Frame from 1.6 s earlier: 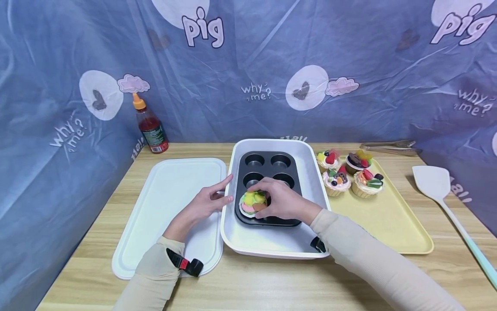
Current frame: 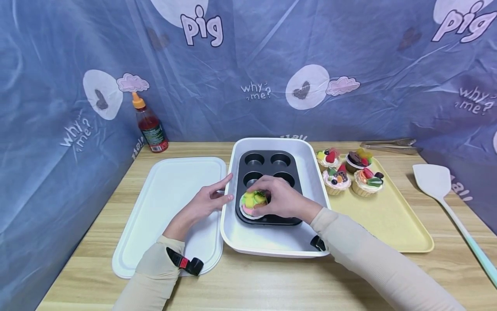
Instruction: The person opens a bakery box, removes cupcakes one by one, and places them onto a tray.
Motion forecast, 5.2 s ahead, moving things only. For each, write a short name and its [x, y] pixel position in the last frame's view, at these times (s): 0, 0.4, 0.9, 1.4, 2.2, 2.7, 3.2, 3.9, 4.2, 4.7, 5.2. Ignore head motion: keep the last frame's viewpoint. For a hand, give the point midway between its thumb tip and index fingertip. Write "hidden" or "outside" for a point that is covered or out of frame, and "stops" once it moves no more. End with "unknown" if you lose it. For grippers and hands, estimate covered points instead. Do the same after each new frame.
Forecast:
cupcake with yellow, green and pink fruit topping: [253, 204] [254, 204] [256, 200] [264, 194] [271, 184] [284, 173] [318, 161] [341, 163] [349, 168] [350, 187] [349, 198]
right hand: [253, 205] [253, 206] [256, 201] [265, 194] [274, 183] [290, 171] [325, 157] [350, 157] [357, 164] [358, 184] [354, 196]

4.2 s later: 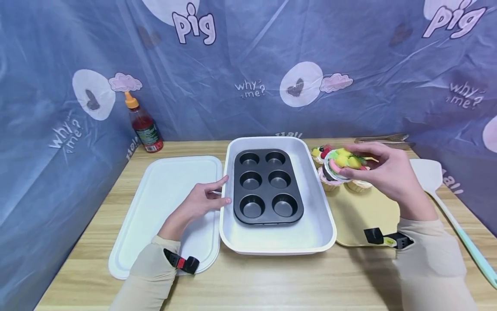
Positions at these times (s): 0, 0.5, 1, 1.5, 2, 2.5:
cupcake with yellow, green and pink fruit topping: [342, 165] [344, 183] [343, 194] [342, 199] stops
right hand: [351, 161] [352, 180] [348, 192] [348, 198] stops

